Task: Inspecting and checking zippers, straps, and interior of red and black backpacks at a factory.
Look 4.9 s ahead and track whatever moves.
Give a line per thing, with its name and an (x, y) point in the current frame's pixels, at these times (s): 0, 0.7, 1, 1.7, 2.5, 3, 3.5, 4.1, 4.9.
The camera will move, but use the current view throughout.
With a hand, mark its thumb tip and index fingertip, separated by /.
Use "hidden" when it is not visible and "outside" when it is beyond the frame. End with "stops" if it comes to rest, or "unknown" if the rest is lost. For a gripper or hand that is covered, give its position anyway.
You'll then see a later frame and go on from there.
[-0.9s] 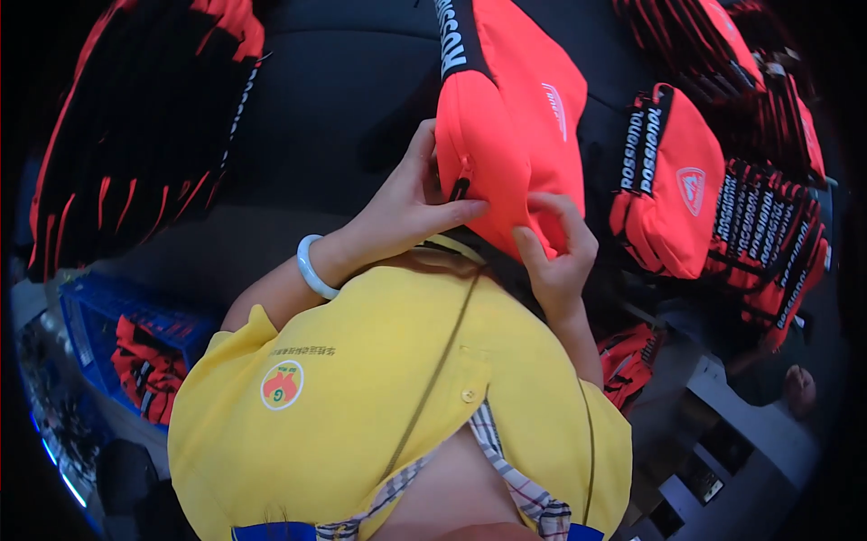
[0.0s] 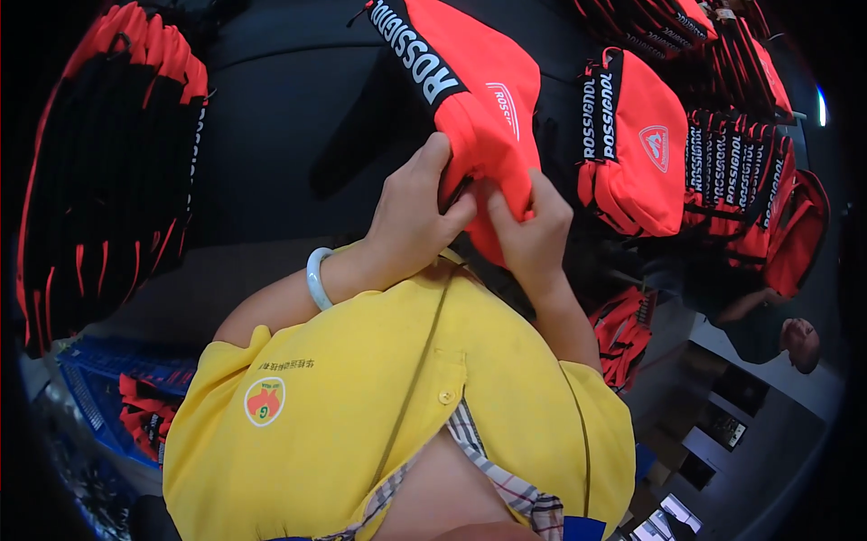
red Rossignol backpack: (477, 101) (466, 105) (456, 102) (455, 119) (450, 147) (445, 150) (410, 165) (404, 150) (411, 133)
left hand: (469, 191)/(456, 158) (470, 204)/(446, 157) (466, 204)/(440, 161) (446, 198)/(434, 184) (406, 172)/(436, 187) (306, 139)/(345, 138) (269, 164)/(298, 159) (257, 176)/(272, 165) (274, 133)/(302, 126)
right hand: (487, 185)/(518, 195) (483, 186)/(471, 164) (478, 184)/(476, 167) (469, 197)/(495, 173) (482, 249)/(486, 242) (550, 214)/(536, 202) (498, 216)/(464, 208) (510, 213)/(478, 191) (540, 198)/(530, 185)

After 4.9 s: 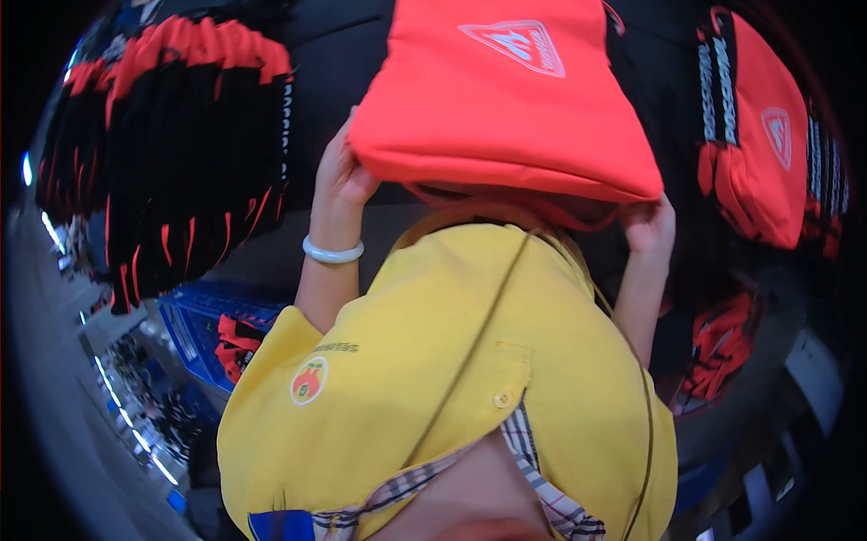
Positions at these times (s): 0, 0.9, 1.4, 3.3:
red Rossignol backpack: (501, 101) (597, 47) (588, 40) outside
left hand: (350, 110)/(379, 100) (449, 80)/(447, 59) (469, 48)/(468, 17) outside
right hand: (654, 182)/(643, 165) (785, 111)/(762, 92) (730, 131)/(726, 133) unknown

